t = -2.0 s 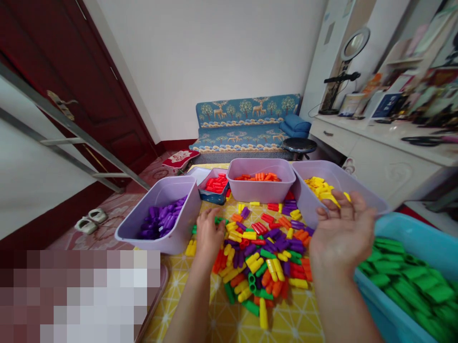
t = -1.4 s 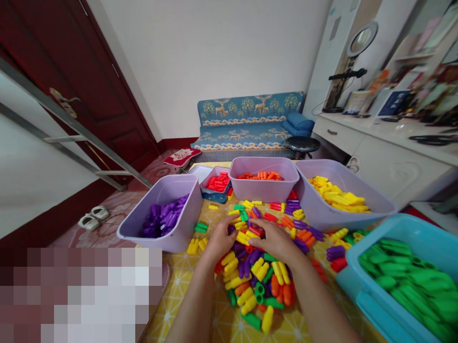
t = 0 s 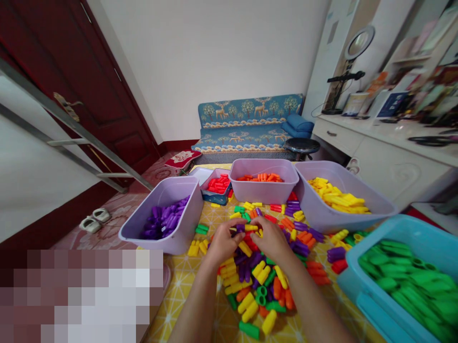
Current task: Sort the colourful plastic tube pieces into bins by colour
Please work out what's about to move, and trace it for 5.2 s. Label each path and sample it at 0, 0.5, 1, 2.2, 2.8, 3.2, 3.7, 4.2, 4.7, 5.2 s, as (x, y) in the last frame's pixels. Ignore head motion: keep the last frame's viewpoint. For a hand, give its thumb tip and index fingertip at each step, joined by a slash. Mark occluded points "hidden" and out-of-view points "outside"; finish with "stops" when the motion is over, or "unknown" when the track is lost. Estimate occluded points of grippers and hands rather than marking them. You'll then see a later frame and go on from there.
yellow tube piece: (251, 228) (257, 220) (266, 224) hidden hidden hidden hidden hidden hidden hidden
yellow tube piece: hidden hidden hidden hidden hidden hidden (233, 244) (247, 220) (253, 221) (343, 182)
left hand: (243, 236)/(247, 222) (248, 226)/(247, 218) (248, 237)/(248, 232) (246, 237)/(250, 232) (249, 227)/(251, 239) (238, 235)/(238, 233) (234, 252)/(237, 240) (251, 228)/(241, 218) (249, 225)/(248, 218) (241, 221)/(243, 220)
right hand: (254, 233)/(250, 227) (255, 224)/(254, 217) (265, 228)/(262, 221) (255, 235)/(255, 238) (258, 231)/(263, 238) (294, 200)/(288, 197) (277, 205)/(272, 206) (246, 227)/(247, 219) (254, 224)/(254, 225) (313, 200)/(312, 190)

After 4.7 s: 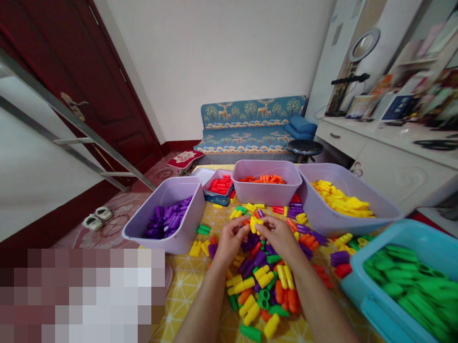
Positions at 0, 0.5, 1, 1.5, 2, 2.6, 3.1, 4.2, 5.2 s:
yellow tube piece: (255, 223) (347, 185) (367, 204) stops
red tube piece: hidden hidden hidden hidden hidden hidden (257, 229) (234, 214) hidden
left hand: (251, 227)/(251, 219) (243, 222)/(245, 221) (240, 225)/(243, 220) (249, 228)/(245, 218) (247, 225)/(244, 218) (247, 230)/(243, 218) (247, 225)/(247, 227) (235, 217)/(233, 210) (255, 253)/(254, 224)
right hand: (257, 225)/(256, 226) (317, 202)/(316, 193) (276, 223)/(282, 213) (270, 219)/(269, 214) (261, 229)/(262, 216) (276, 219)/(274, 206) (257, 233)/(253, 228) (256, 226)/(254, 224) (254, 230)/(252, 217)

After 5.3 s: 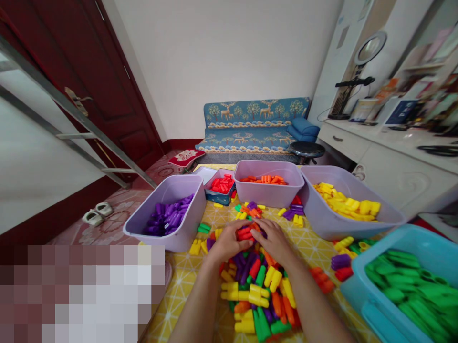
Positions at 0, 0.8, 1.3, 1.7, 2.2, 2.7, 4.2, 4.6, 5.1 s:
orange tube piece: hidden (246, 221) (259, 232) (280, 172) hidden hidden hidden hidden hidden
red tube piece: hidden hidden (245, 234) (245, 232) (251, 220) (247, 216) hidden hidden hidden
purple tube piece: hidden hidden hidden hidden hidden hidden (252, 234) (254, 226) (251, 221)
left hand: (254, 243)/(253, 223) (244, 220)/(248, 226) (239, 217)/(246, 225) (253, 237)/(251, 227) (251, 225)/(256, 225) (245, 218)/(250, 222) (253, 241)/(253, 224) (253, 232)/(256, 222) (250, 225)/(250, 218)
right hand: (254, 229)/(251, 219) (257, 237)/(265, 249) (259, 236)/(259, 234) (277, 207)/(276, 201) (252, 228)/(250, 228) (254, 221)/(254, 217) (252, 245)/(249, 227) (255, 231)/(256, 226) (255, 232)/(255, 226)

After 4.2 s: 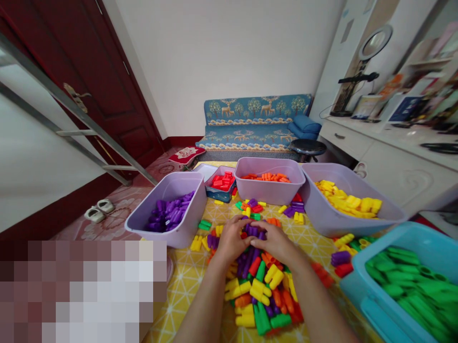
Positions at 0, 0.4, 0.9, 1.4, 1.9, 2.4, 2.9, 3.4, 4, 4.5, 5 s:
purple tube piece: (253, 231) (255, 223) (252, 218) (184, 199) hidden hidden hidden hidden hidden hidden hidden
purple tube piece: hidden hidden hidden hidden hidden (259, 218) (252, 220) (182, 201) hidden hidden hidden
left hand: (254, 237)/(254, 221) (254, 229)/(257, 219) (251, 222)/(252, 215) (190, 201)/(191, 196) (222, 204)/(226, 200) (260, 223)/(255, 211) (256, 221)/(253, 215) (192, 199)/(173, 195) (225, 226)/(220, 217) (244, 227)/(240, 217) (256, 236)/(255, 210)
right hand: (253, 241)/(250, 224) (256, 228)/(257, 223) (257, 228)/(256, 223) (255, 227)/(255, 226) (260, 222)/(260, 216) (261, 219)/(262, 222) (259, 221)/(258, 228) (260, 222)/(257, 220) (262, 222)/(259, 220) (269, 225)/(268, 215) (260, 235)/(254, 215)

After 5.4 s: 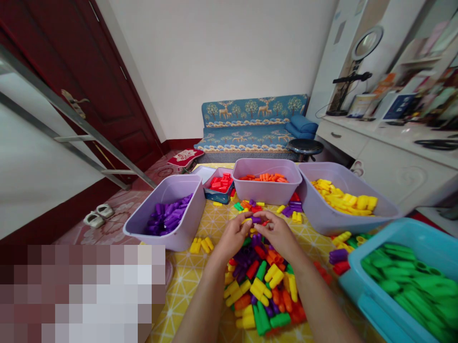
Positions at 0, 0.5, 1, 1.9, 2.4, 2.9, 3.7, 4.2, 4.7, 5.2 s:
purple tube piece: (256, 220) (254, 218) (268, 211) hidden hidden hidden hidden hidden hidden hidden
red tube piece: hidden hidden hidden hidden hidden (257, 247) (248, 218) (250, 209) hidden hidden
left hand: (252, 221)/(255, 214) (249, 214)/(248, 228) (255, 223)/(255, 223) (208, 199)/(206, 197) (219, 204)/(216, 193) (263, 265)/(264, 234) (256, 226)/(258, 223) (260, 233)/(259, 221) (254, 237)/(255, 216) (255, 226)/(259, 218)
right hand: (256, 225)/(254, 216) (258, 220)/(257, 220) (272, 210)/(272, 212) (269, 209)/(267, 214) (268, 222)/(267, 220) (269, 258)/(262, 236) (251, 230)/(250, 223) (256, 220)/(256, 229) (261, 234)/(257, 216) (253, 228)/(249, 222)

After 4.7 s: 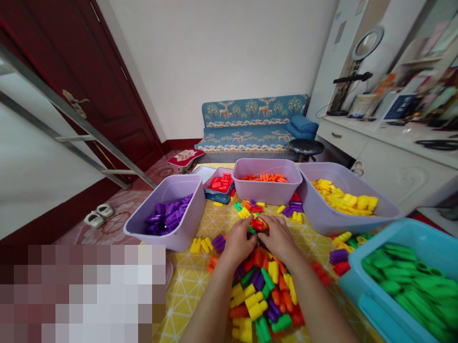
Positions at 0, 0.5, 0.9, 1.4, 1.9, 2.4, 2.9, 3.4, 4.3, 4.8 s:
red tube piece: (257, 225) (251, 220) (246, 218) (249, 218) (253, 217) (227, 205) (218, 197) (222, 186) hidden hidden
green tube piece: hidden hidden hidden hidden hidden hidden hidden hidden (256, 229) (284, 198)
left hand: (255, 237)/(255, 216) (255, 226)/(259, 218) (249, 219)/(251, 226) (252, 223)/(253, 231) (254, 223)/(258, 224) (231, 209)/(232, 209) (221, 201)/(220, 202) (227, 188)/(226, 188) (255, 229)/(255, 224) (254, 232)/(257, 226)
right hand: (262, 234)/(257, 216) (253, 228)/(249, 222) (254, 223)/(252, 223) (251, 224)/(251, 216) (253, 221)/(253, 222) (254, 222)/(254, 220) (252, 224)/(252, 222) (253, 224)/(252, 222) (258, 235)/(252, 227) (282, 205)/(280, 201)

